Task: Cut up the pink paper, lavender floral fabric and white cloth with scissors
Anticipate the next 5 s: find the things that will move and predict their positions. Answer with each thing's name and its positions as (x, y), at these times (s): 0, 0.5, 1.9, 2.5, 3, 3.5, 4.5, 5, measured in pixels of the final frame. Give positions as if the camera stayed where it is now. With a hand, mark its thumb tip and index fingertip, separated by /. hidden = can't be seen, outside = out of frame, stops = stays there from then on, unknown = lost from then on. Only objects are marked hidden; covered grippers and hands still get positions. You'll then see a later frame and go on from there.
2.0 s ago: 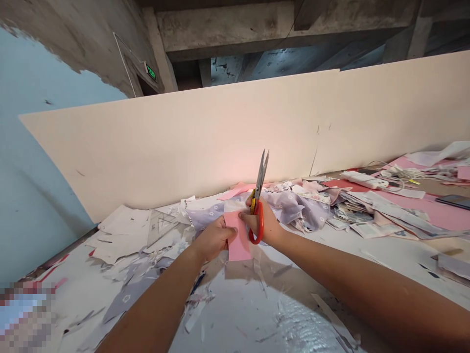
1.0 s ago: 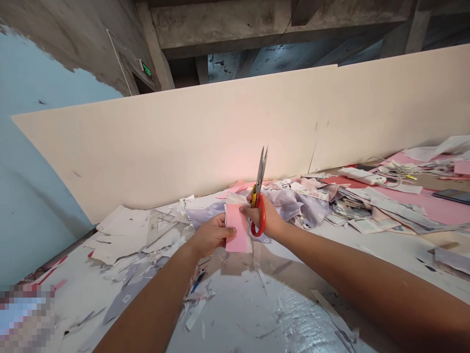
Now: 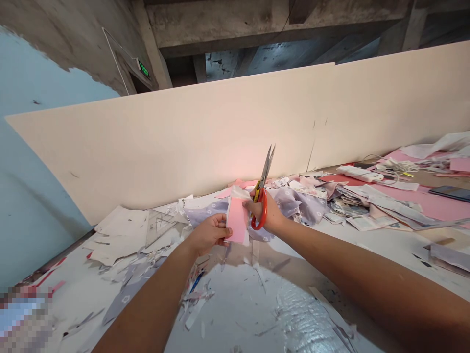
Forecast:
red and yellow handled scissors: (261, 187) (257, 194) (226, 226) stops
pink paper layered with fabric and white cloth: (236, 219) (234, 226) (180, 194) (184, 194) (185, 194) stops
left hand: (236, 231)/(234, 223) (234, 224)/(237, 221) (181, 194)/(178, 200) (184, 194)/(181, 199) (186, 194)/(182, 202) (188, 194)/(183, 203) (191, 193)/(188, 200) (190, 193)/(189, 196)
right hand: (247, 205)/(253, 198) (240, 209)/(248, 200) (224, 231)/(228, 247) stops

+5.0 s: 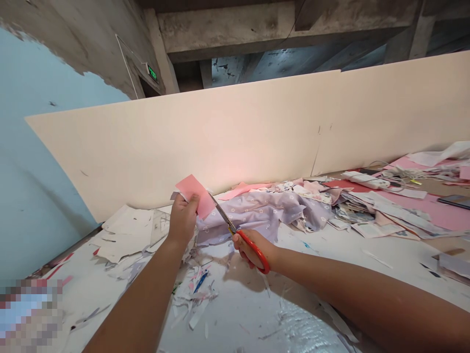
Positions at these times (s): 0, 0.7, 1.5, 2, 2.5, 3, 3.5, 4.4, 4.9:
pink paper layered with fabric and white cloth: (195, 196) (193, 195) (201, 198) (201, 198) (202, 199) (203, 200) (202, 201) (207, 204) (210, 205)
left hand: (197, 194)/(195, 197) (197, 193)/(194, 196) (202, 196)/(198, 202) (202, 196)/(197, 203) (204, 197)/(199, 203) (204, 197)/(198, 204) (203, 197)/(198, 203) (206, 198)/(204, 195) (210, 201)/(209, 195)
right hand: (231, 237)/(240, 248) (229, 239)/(238, 249) (235, 233)/(234, 245) (233, 234)/(234, 246) (233, 230)/(235, 245) (234, 230)/(237, 248) (232, 233)/(238, 249) (235, 232)/(234, 249) (238, 227)/(233, 247)

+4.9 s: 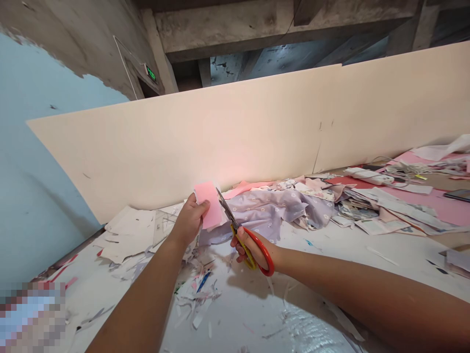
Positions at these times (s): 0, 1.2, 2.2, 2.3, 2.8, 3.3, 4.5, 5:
pink paper layered with fabric and white cloth: (211, 205) (219, 206) (219, 207) stops
left hand: (210, 201)/(209, 194) (219, 203)/(218, 200) (221, 204)/(218, 201) (221, 204)/(219, 201) (220, 203)/(219, 197) (221, 205)/(220, 200) stops
right hand: (240, 227)/(235, 246) (240, 226)/(240, 247) (238, 233)/(237, 247) (238, 234)/(235, 247) (239, 231)/(233, 243) (240, 228)/(235, 244) (239, 229)/(239, 249) (239, 229)/(242, 254)

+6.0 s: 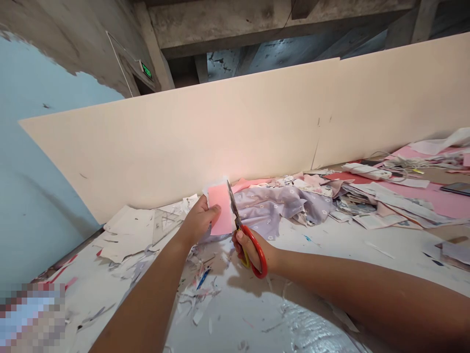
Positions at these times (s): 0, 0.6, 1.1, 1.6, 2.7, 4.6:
red and yellow handled scissors: (238, 222) (240, 219) (240, 220) (240, 221) (242, 217) (254, 202)
pink paper layered with fabric and white cloth: (220, 208) (223, 212) (223, 212) (223, 213) (226, 217) (230, 236)
left hand: (221, 205)/(221, 198) (225, 210)/(224, 208) (224, 210)/(224, 207) (225, 210)/(223, 208) (228, 214)/(227, 214) (230, 237)/(236, 228)

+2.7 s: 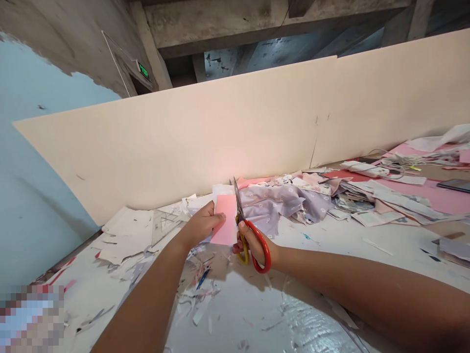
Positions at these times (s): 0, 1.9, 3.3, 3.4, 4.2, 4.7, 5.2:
red and yellow handled scissors: (241, 217) (252, 201) (253, 211) (253, 210) (256, 208) (247, 206) (235, 222)
pink paper layered with fabric and white cloth: (225, 217) (230, 236) (228, 247) (228, 248) (229, 238) (208, 222) (178, 213)
left hand: (227, 213)/(226, 213) (229, 237)/(235, 228) (236, 240)/(236, 239) (238, 241)/(238, 240) (236, 229)/(237, 234) (212, 212)/(213, 203) (185, 200)/(183, 189)
right hand: (242, 220)/(239, 238) (240, 222)/(251, 217) (240, 229)/(248, 225) (240, 229)/(248, 225) (241, 221)/(250, 222) (240, 216)/(243, 221) (234, 231)/(239, 237)

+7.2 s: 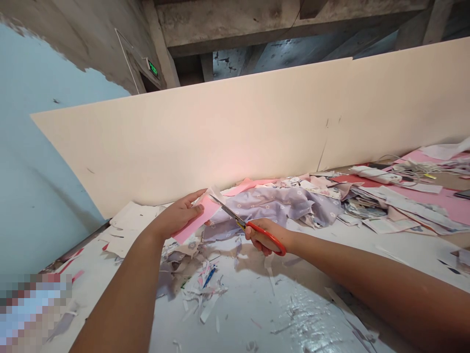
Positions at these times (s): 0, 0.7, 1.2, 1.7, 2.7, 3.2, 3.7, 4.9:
red and yellow handled scissors: (242, 224) (242, 226) (240, 226) (240, 225) (241, 225) (241, 226) (245, 220) (256, 216)
pink paper layered with fabric and white cloth: (198, 218) (196, 219) (199, 221) (203, 223) (206, 223) (207, 223) (208, 223) (232, 231)
left hand: (206, 205)/(204, 191) (205, 207)/(202, 193) (209, 210)/(209, 194) (213, 211)/(208, 189) (215, 212)/(208, 191) (214, 213)/(207, 191) (218, 211)/(208, 193) (224, 231)/(216, 232)
right hand: (243, 228)/(251, 240) (244, 231)/(246, 242) (245, 228)/(244, 244) (246, 224)/(245, 245) (245, 226)/(249, 247) (243, 228)/(252, 248) (246, 218)/(248, 239) (246, 231)/(247, 231)

